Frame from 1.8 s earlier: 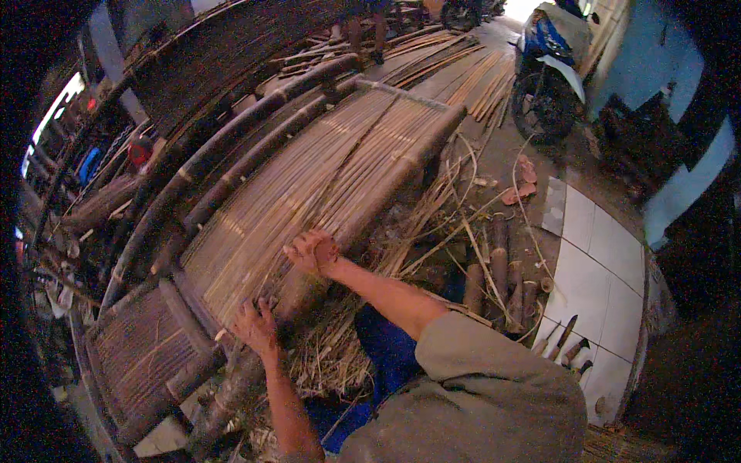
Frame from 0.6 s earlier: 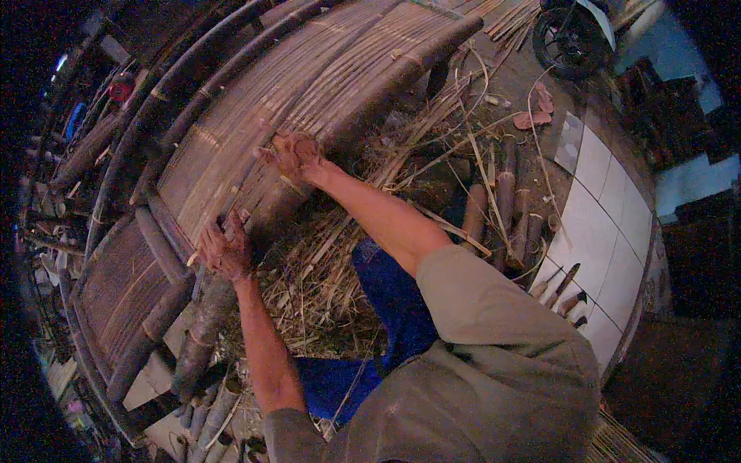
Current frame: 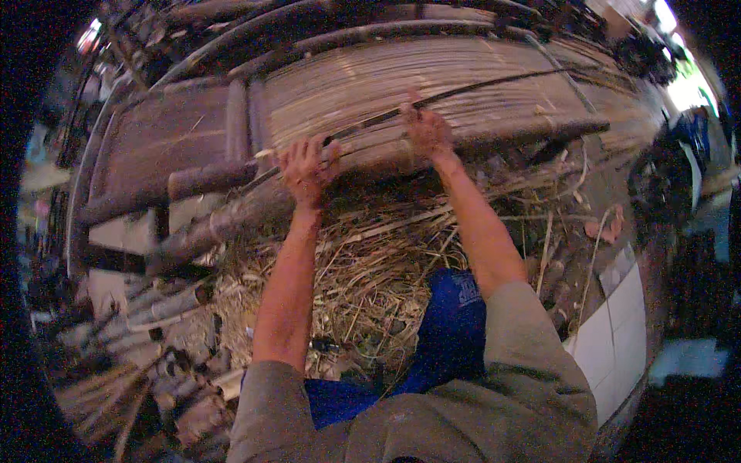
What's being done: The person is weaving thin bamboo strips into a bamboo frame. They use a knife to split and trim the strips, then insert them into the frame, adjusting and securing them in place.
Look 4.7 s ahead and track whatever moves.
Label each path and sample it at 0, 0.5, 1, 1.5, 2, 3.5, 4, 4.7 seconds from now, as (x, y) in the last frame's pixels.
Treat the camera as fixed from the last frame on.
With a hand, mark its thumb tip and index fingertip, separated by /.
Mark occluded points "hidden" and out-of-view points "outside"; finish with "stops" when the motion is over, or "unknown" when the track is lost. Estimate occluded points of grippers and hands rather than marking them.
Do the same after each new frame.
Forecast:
long thin bamboo strip: (408, 110) (373, 135) (158, 387) (159, 455) (160, 459) outside outside outside
large knife with dark handle: (310, 343) (310, 343) (310, 343) (282, 341) (291, 333) (176, 442) (206, 416) (216, 380)
left hand: (335, 143)/(323, 134) (294, 240)/(284, 226) (81, 372)/(95, 339) unknown
right hand: (410, 121)/(399, 100) (343, 163)/(336, 160) (251, 369)/(238, 357) (314, 357)/(314, 338) (322, 354)/(320, 333) (234, 455)/(229, 442) (235, 429)/(238, 415) (248, 396)/(252, 382)

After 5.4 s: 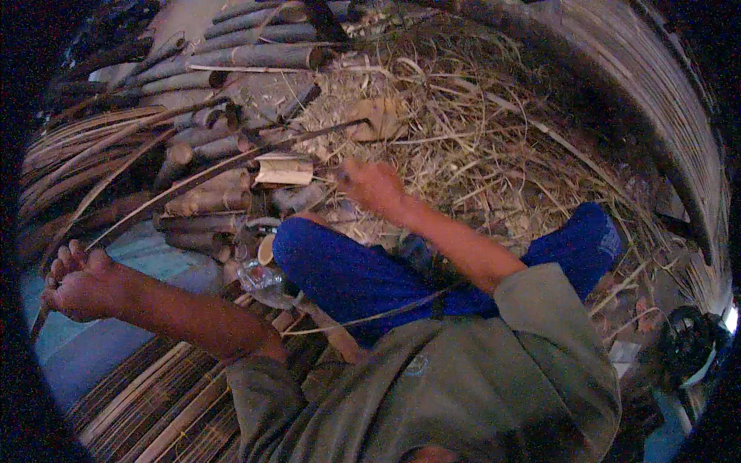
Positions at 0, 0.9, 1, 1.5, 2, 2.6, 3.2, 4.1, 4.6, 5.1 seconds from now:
long thin bamboo strip: (139, 215) (155, 190) (164, 197) (110, 232) (135, 313) (132, 285) (148, 244) (146, 214) (134, 219) (124, 310)
large knife with dark handle: (315, 154) (397, 132) (390, 138) (353, 172) (152, 206) (235, 165) (323, 137) (377, 131) (396, 143) (218, 233)
left hand: (47, 288)/(57, 271) (53, 260)/(61, 250) (59, 277)/(66, 257) (44, 292)/(62, 269) unknown
right hand: (343, 185)/(355, 167) (416, 168)/(427, 159) (400, 170)/(411, 168) (379, 225)/(386, 211) (261, 273)/(258, 239) (296, 224)/(310, 204) (337, 170)/(352, 159) (383, 155)/(393, 150) (403, 177)/(415, 178) (275, 289)/(279, 240)

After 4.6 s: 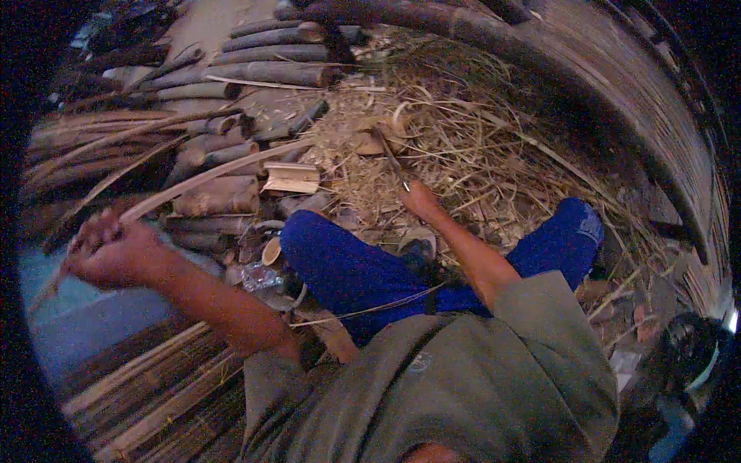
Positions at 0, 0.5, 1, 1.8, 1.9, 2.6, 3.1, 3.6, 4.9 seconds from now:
long thin bamboo strip: (156, 201) (154, 239) (165, 238) (177, 221) (176, 213) (178, 215) hidden hidden (157, 190)
large knife with dark handle: (391, 160) (241, 201) (205, 168) (282, 150) (283, 147) (277, 165) (332, 146) (321, 156) (339, 159)
left hand: (71, 252)/(88, 230) (53, 278)/(94, 221) (60, 268)/(95, 239) (75, 241)/(94, 227) (64, 252)/(82, 231) (69, 254)/(82, 238) unknown
right hand: (398, 191)/(409, 193) (283, 251)/(289, 211) (289, 231)/(304, 209) (309, 202)/(326, 191) (315, 192)/(331, 185) (314, 193)/(327, 179) (341, 173)/(353, 167) (356, 177)/(366, 170) (346, 187)/(359, 180)

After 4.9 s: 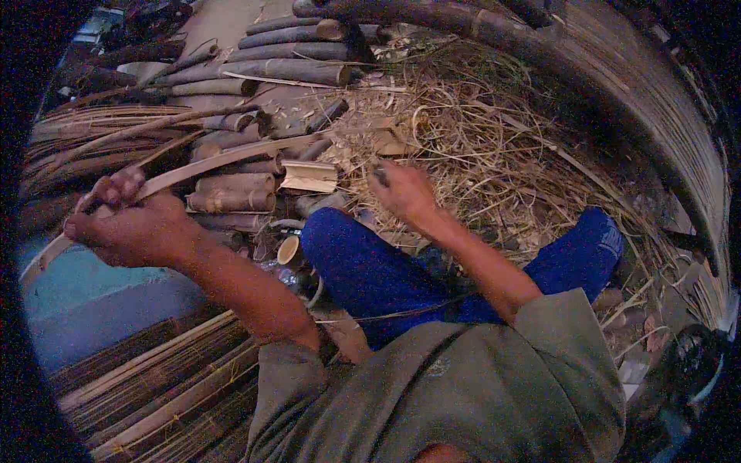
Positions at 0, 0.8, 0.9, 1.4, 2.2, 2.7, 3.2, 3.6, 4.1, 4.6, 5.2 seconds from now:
long thin bamboo strip: (174, 177) (196, 178) (196, 176) (195, 177) (218, 169) (208, 165) (198, 150) (178, 169) (208, 175) (481, 147) (353, 74)
large knife with dark handle: (364, 153) (341, 146) (339, 155) (392, 151) (282, 153) (345, 146) (393, 135) (418, 160) (380, 138) (489, 59) (474, 163)
left hand: (58, 242)/(98, 197) (68, 246)/(115, 219) (68, 249)/(114, 217) (71, 242)/(106, 212) (71, 254)/(118, 195) (72, 244)/(116, 197) (66, 203)/(105, 174) (87, 203)/(120, 187) (116, 220)/(129, 207) (293, 161)/(302, 179) (366, 75)/(362, 67)
right hand: (370, 182)/(384, 175) (361, 177)/(373, 167) (366, 181)/(377, 171) (409, 177)/(417, 169) (322, 198)/(342, 183) (360, 176)/(375, 169) (404, 162)/(416, 160) (423, 180)/(435, 177) (395, 179)/(415, 189) (492, 122)/(477, 125) (462, 189)/(457, 200)

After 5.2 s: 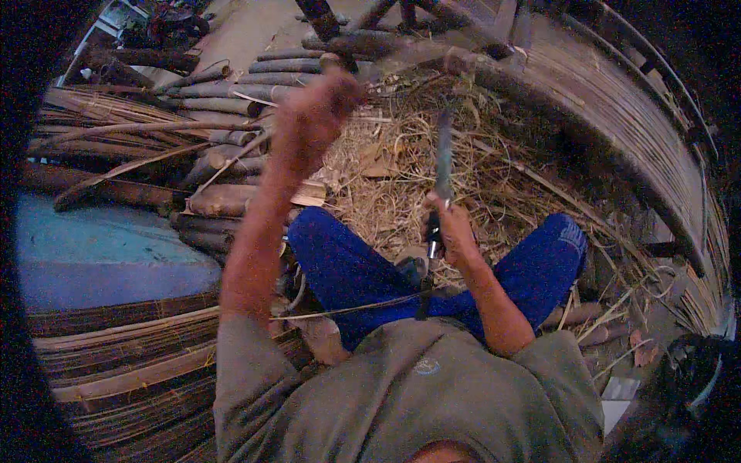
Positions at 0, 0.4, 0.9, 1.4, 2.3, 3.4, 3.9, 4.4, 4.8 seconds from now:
long thin bamboo strip: (342, 93) (213, 71) (167, 132) (218, 146) (251, 148) (227, 143) (219, 145) (156, 161) (214, 163)
large knife with dark handle: (442, 179) (401, 225) (342, 163) (284, 155) (286, 172) (361, 174) (399, 186) (360, 174) (214, 170)
left hand: (350, 94)/(349, 88) (146, 24)/(177, 24) (42, 158)/(78, 129) (89, 190)/(145, 160) (123, 161)/(179, 149) (109, 144)/(155, 141) (115, 142)/(148, 140) (67, 195)/(99, 161) (111, 185)/(155, 167)
right hand: (431, 202)/(428, 213) (399, 235)/(394, 246) (371, 214)/(377, 195) (300, 195)/(313, 182) (307, 209)/(322, 200) (367, 190)/(377, 190) (405, 214)/(414, 216) (374, 211)/(383, 219) (272, 222)/(277, 205)

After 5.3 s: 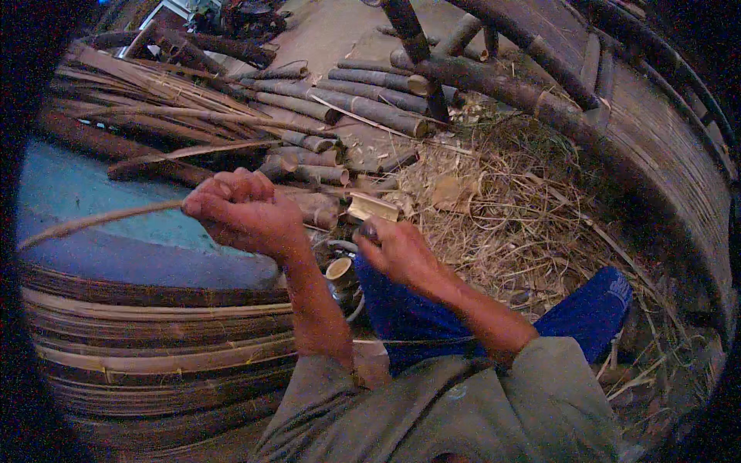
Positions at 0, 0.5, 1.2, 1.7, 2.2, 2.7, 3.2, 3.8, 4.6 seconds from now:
long thin bamboo strip: (191, 204) (257, 201) (320, 169) (291, 176) (297, 170) (253, 197) (298, 207) stops
large knife with dark handle: (342, 208) (380, 190) (402, 192) (405, 201) (460, 210) (414, 199) (335, 191) (358, 189) (310, 198)
left hand: (181, 208)/(226, 201) (94, 241)/(151, 213) (183, 168)/(239, 165) (163, 176)/(210, 169) (171, 173)/(216, 165) (148, 187)/(190, 190) (210, 192)/(245, 169) (210, 188)/(243, 180) (183, 196)/(214, 176)
right hand: (359, 242)/(369, 234) (405, 239)/(416, 235) (411, 228)/(423, 227) (421, 230)/(432, 225) (462, 240)/(471, 244) (428, 245)/(436, 242) (369, 249)/(382, 239) (382, 240)/(393, 227) (371, 238)/(381, 230)

